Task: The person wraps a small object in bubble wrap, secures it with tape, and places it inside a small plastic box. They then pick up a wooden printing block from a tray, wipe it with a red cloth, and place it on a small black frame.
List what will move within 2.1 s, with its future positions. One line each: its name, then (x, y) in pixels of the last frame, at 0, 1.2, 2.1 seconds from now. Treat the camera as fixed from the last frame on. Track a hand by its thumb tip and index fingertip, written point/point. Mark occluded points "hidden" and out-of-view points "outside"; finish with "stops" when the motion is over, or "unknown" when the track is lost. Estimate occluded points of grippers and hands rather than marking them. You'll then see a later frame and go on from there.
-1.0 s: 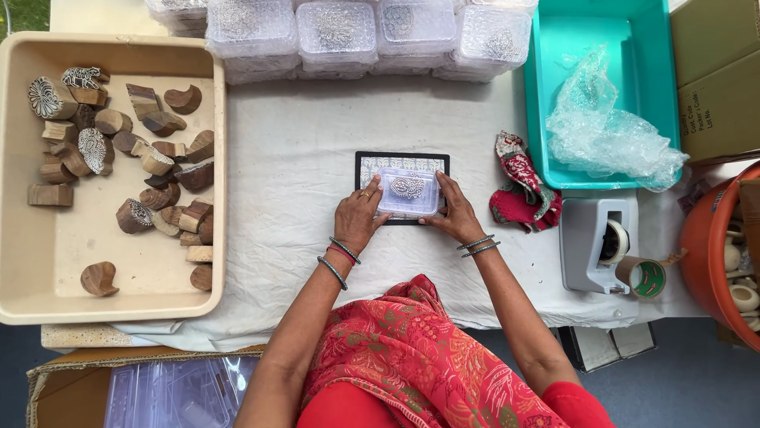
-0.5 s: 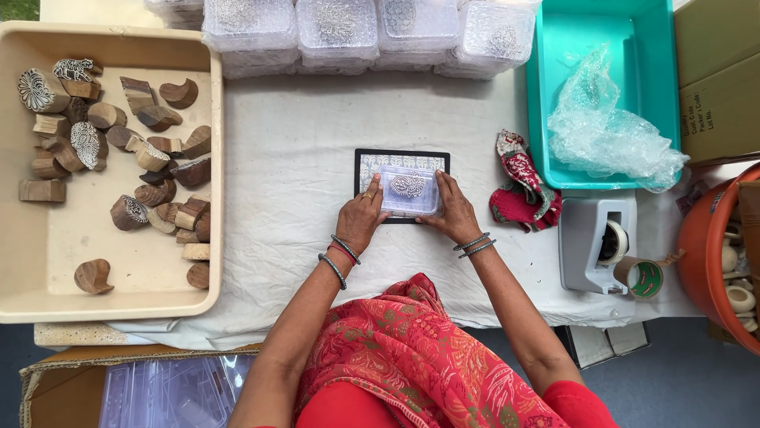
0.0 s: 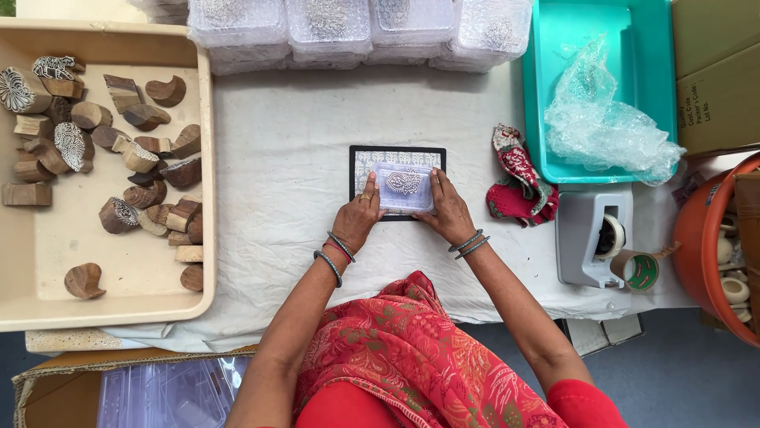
small clear plastic box with printing block inside: (404, 188) (403, 172) (392, 162)
left hand: (384, 214)/(375, 185) (379, 197)/(372, 176) (380, 214)/(382, 180)
right hand: (415, 218)/(435, 168) (420, 188)/(436, 164) (443, 219)/(454, 190)

